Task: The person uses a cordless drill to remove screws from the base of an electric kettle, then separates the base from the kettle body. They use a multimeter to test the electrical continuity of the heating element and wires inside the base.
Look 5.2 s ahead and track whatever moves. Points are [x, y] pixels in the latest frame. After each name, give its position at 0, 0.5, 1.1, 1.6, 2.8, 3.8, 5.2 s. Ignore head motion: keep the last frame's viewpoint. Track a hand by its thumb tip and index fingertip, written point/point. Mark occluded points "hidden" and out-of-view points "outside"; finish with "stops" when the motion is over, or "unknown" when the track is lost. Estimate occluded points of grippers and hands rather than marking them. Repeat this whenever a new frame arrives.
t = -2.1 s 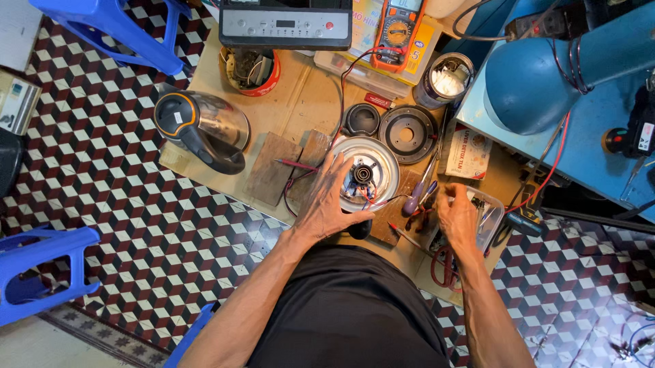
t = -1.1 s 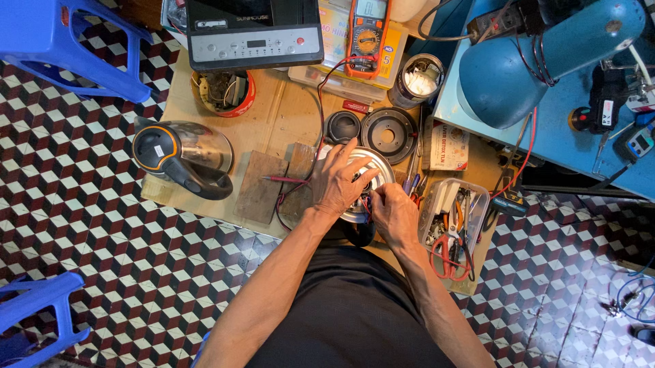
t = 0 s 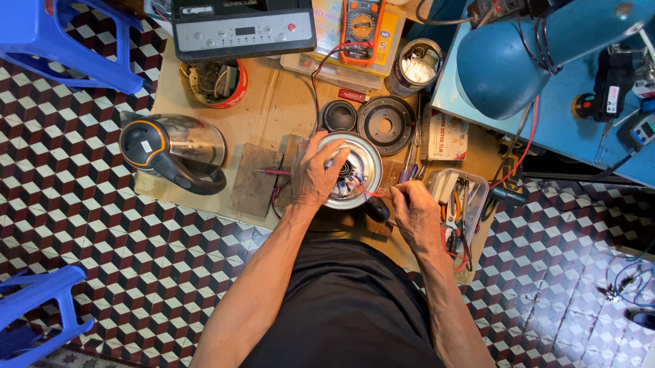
upturned steel kettle with exposed heating plate: [347, 171] [356, 181] [358, 185] [356, 188] [357, 185] [335, 180] [351, 178]
red-and-black handled needle-nose pliers: [415, 201] [415, 201] hidden hidden hidden [416, 189] [415, 228]
left hand: [352, 153]/[346, 142] [356, 164]/[332, 159] [365, 171]/[357, 156] [359, 171]/[356, 158] [356, 197]/[356, 171] [329, 192]/[344, 165] [347, 191]/[345, 158]
right hand: [393, 187]/[395, 189] [373, 206]/[377, 196] [360, 201]/[366, 196] [363, 200]/[371, 200] [375, 205]/[377, 200] [414, 194]/[415, 198] [415, 216]/[395, 209]

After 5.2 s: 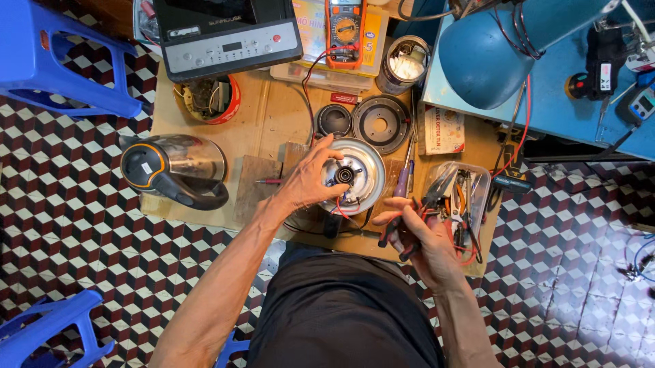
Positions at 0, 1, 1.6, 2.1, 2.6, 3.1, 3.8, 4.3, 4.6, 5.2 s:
upturned steel kettle with exposed heating plate: [348, 176] [365, 181] [364, 177] stops
red-and-black handled needle-nose pliers: [411, 220] [386, 231] [380, 227] [378, 222] [377, 219] [383, 219] [388, 216] [382, 220] [369, 224] [387, 219]
left hand: [345, 189]/[341, 156] [363, 209]/[349, 168] [360, 205]/[350, 163] stops
right hand: [411, 209]/[392, 203] [389, 237]/[378, 245] [382, 230]/[371, 240] [381, 226]/[368, 236] [380, 220]/[375, 233] [382, 218]/[384, 237] [389, 216]/[393, 235] [383, 223]/[381, 239] [368, 226]/[357, 241] [387, 219]/[389, 238]

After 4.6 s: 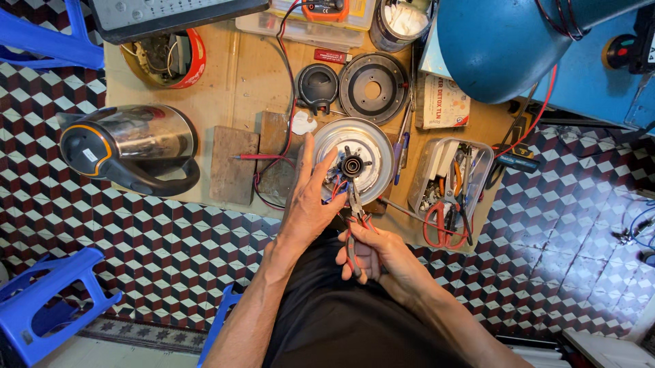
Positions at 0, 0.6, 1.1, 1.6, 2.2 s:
upturned steel kettle with exposed heating plate: [352, 162] [351, 162] [347, 162] [332, 158] [339, 156]
red-and-black handled needle-nose pliers: [359, 220] [380, 213] [383, 216] [450, 204] [365, 217]
left hand: [344, 194]/[334, 147] [346, 194]/[334, 147] [340, 194]/[326, 149] [342, 192]/[311, 153] [341, 190]/[317, 151]
right hand: [358, 224]/[345, 239] [380, 214]/[382, 234] [382, 219]/[381, 236] [442, 202]/[434, 211] [366, 224]/[354, 233]

